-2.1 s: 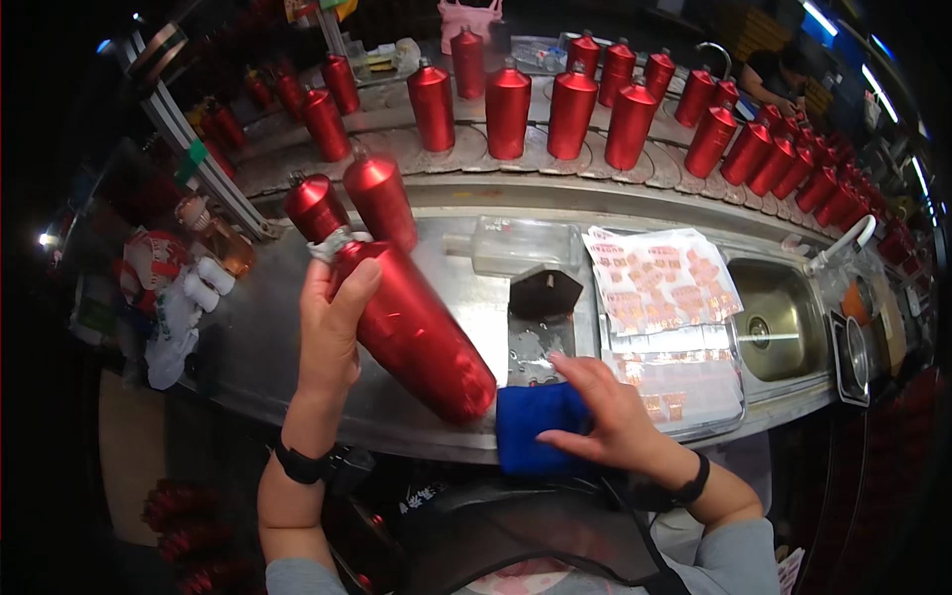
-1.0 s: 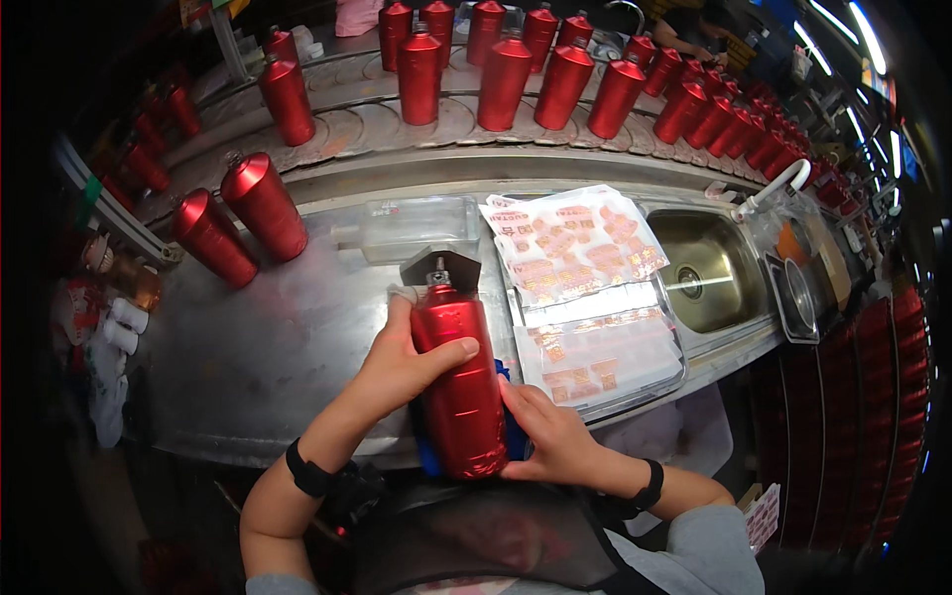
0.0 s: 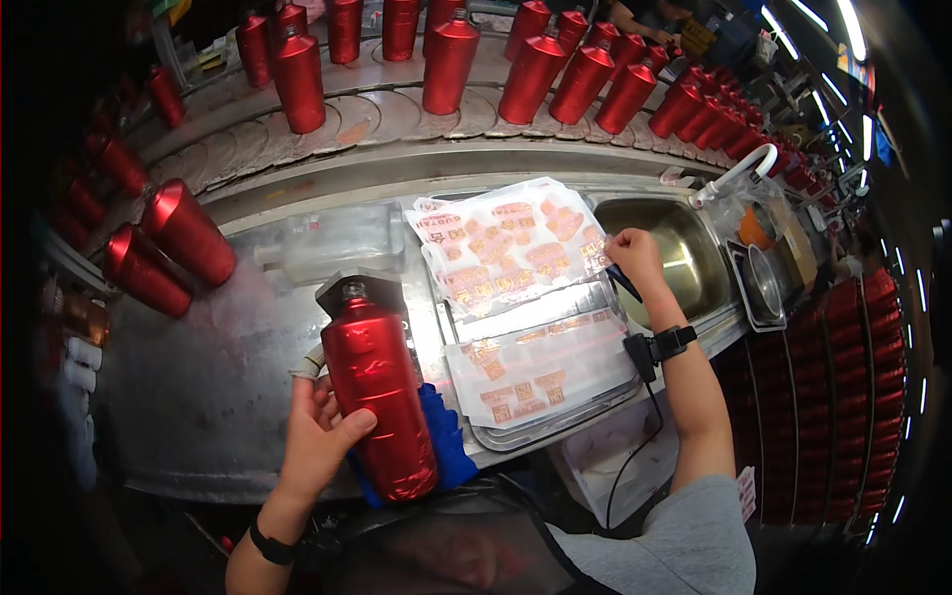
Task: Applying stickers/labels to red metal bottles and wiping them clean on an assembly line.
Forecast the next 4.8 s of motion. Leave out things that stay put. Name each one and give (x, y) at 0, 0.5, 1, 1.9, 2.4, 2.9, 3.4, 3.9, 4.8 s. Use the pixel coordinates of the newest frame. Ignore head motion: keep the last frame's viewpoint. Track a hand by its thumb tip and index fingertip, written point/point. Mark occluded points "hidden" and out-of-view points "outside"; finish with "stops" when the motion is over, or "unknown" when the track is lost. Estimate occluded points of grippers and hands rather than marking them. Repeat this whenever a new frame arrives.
large gold lettering decal: hidden (623, 279) (571, 300) (379, 364) stops
dark blue squeegee card: (622, 280) (644, 306) (627, 340) hidden hidden hidden hidden hidden hidden
left hand: (370, 411)/(330, 347) (366, 412)/(330, 351) (374, 417)/(335, 344) (358, 389)/(330, 334) (360, 384)/(335, 330) (365, 388)/(338, 331) (367, 388)/(340, 331) (367, 394)/(340, 332) (350, 352)/(339, 314)
right hand: (607, 247)/(614, 251) (634, 281)/(641, 282) (602, 290)/(603, 286) (408, 367)/(416, 332) (394, 371)/(420, 331) (384, 351)/(416, 314) (387, 351)/(416, 315) (386, 348)/(415, 315) (375, 332)/(400, 306)

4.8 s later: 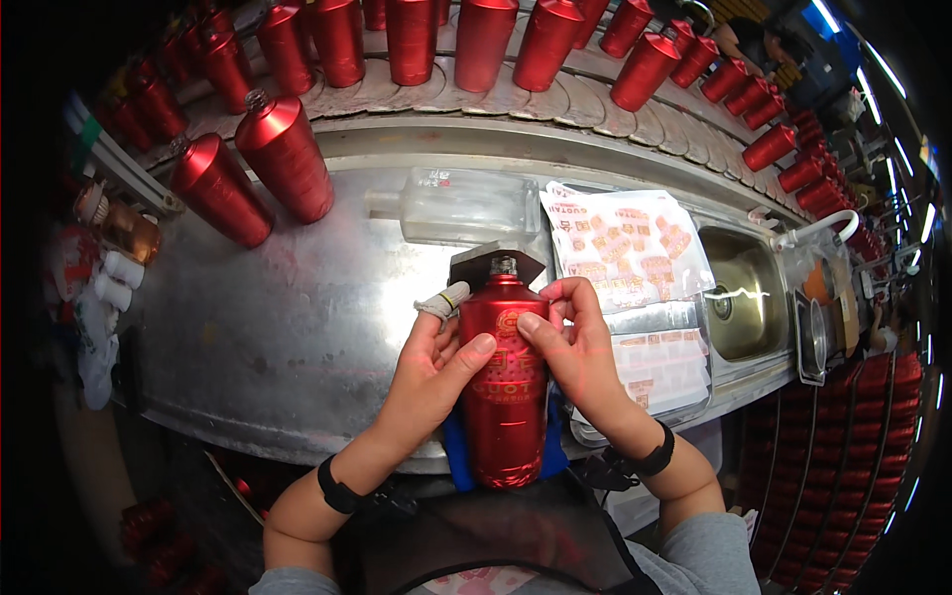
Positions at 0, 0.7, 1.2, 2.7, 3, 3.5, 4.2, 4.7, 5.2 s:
large gold lettering decal: (506, 358) (503, 358) (503, 359) (536, 354) (505, 353) stops
left hand: (490, 340)/(467, 288) (495, 310)/(484, 277) (499, 321)/(484, 281) (508, 363)/(480, 296) (474, 345)/(462, 299) (490, 348)/(477, 302) (489, 380)/(461, 319) (493, 359)/(465, 299) (489, 343)/(462, 293)
right hand: (517, 322)/(543, 297) (519, 320)/(541, 298) (512, 318)/(539, 297) (549, 344)/(563, 292) (527, 341)/(539, 294) (526, 348)/(546, 295) (525, 383)/(549, 307) (530, 360)/(546, 305) (536, 338)/(542, 304)

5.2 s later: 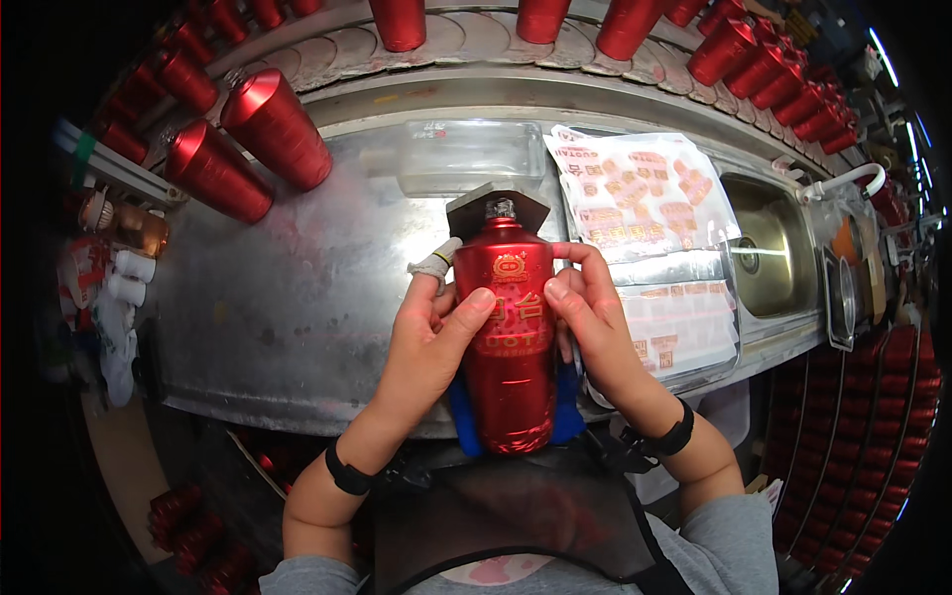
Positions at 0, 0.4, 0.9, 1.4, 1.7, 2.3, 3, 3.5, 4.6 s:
dark blue squeegee card: (571, 345) (575, 353) hidden hidden hidden hidden hidden hidden (565, 258)
left hand: (489, 294)/(463, 244) (501, 295)/(461, 239) (513, 301)/(463, 232) (507, 293)/(457, 227) (507, 277)/(473, 230) (501, 254)/(484, 229) (491, 325)/(456, 259) (503, 348)/(464, 274) (528, 345)/(482, 270)
right hand: (542, 288)/(550, 251) (548, 290)/(548, 254) (530, 307)/(545, 254) (528, 305)/(546, 253) (525, 296)/(545, 249) (516, 265)/(538, 232) (528, 345)/(546, 271) (540, 329)/(550, 274) (555, 261)/(561, 228)

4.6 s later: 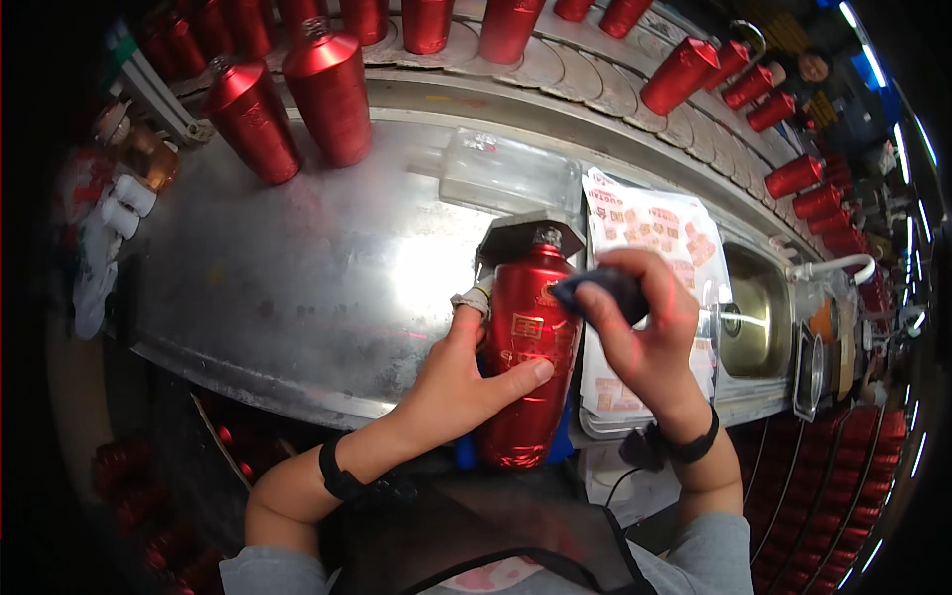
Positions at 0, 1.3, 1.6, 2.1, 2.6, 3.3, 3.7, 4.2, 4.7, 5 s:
dark blue squeegee card: (598, 293) (552, 406) (601, 370) (598, 352) (607, 364) (586, 393) (568, 395) (567, 414) stops
left hand: (544, 365)/(505, 287) (501, 339)/(497, 290) (507, 347)/(487, 288) (514, 363)/(508, 295) (547, 387)/(546, 351) (484, 364)/(487, 306) (508, 376)/(505, 318) (535, 387)/(525, 336) (526, 391)/(536, 350) (504, 375)/(507, 329)
right hand: (587, 294)/(600, 266) (544, 401)/(554, 379) (591, 350)/(608, 343) (599, 331)/(613, 326) (610, 344)/(624, 336) (564, 326)/(574, 325) (546, 323)/(563, 334) (532, 363)/(560, 336) (550, 370)/(563, 339) (539, 359)/(560, 338)

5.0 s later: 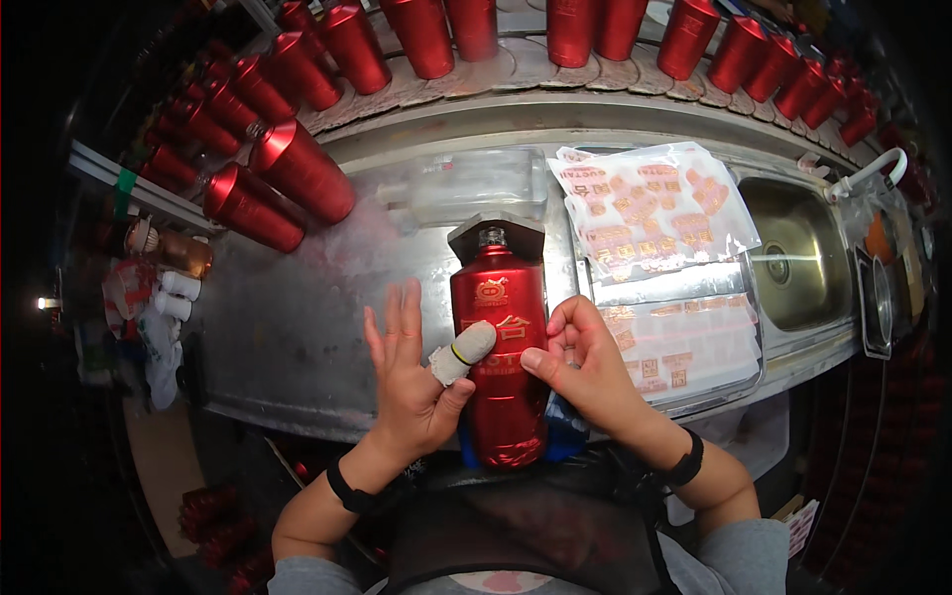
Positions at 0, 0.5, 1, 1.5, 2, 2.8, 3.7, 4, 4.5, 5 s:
dark blue squeegee card: (562, 411) (566, 412) (601, 367) (585, 345) (519, 408) (559, 264) (482, 377) (517, 397) (678, 375) (653, 370)
left hand: (482, 379)/(486, 335) (485, 366)/(488, 323) (535, 399)/(526, 371) (463, 393)/(463, 348) (474, 401)/(485, 344) (467, 344)/(477, 292) (452, 377)/(458, 332) (461, 372)/(466, 317) (471, 424)/(470, 359) (452, 423)/(448, 351)
right hand: (522, 359)/(547, 334) (528, 353)/(554, 328) (597, 332)/(598, 320) (573, 349)/(589, 322) (536, 421)/(508, 405) (543, 252)/(556, 229) (506, 391)/(481, 387) (543, 402)/(520, 394) (668, 345)/(671, 349) (635, 342)/(654, 312)

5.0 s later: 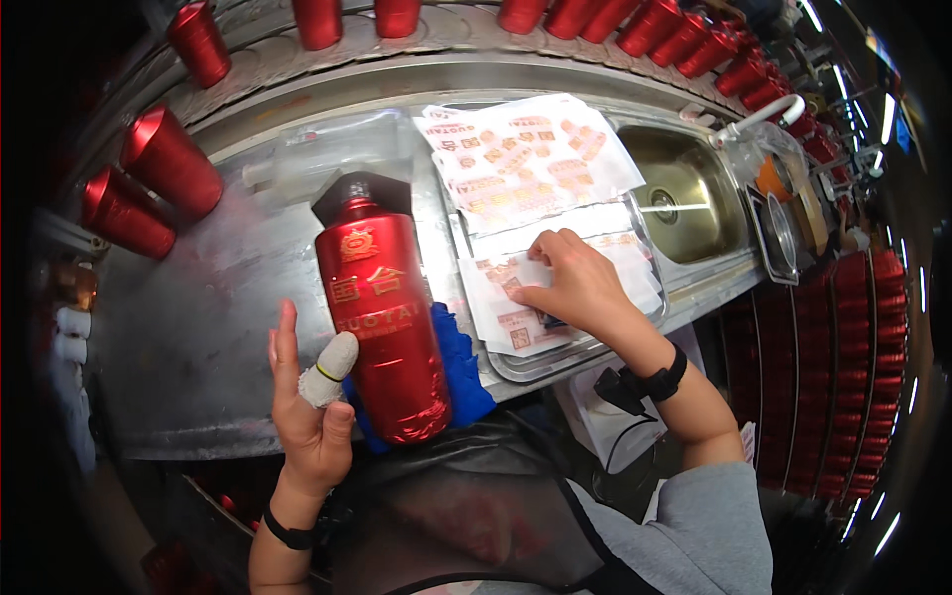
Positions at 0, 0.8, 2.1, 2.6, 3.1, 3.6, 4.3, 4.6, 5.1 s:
small square gold decal: hidden (528, 265) (398, 376) (402, 370) stops
dark blue squeegee card: (550, 317) (577, 285) (422, 340) hidden hidden hidden hidden hidden hidden
right hand: (526, 291)/(541, 258) (546, 263)/(556, 245) (424, 365)/(423, 344) (419, 399)/(457, 355) (418, 402)/(456, 357) (420, 401)/(460, 358) (407, 365)/(455, 345) (420, 394)/(458, 353) (414, 379)/(458, 349)

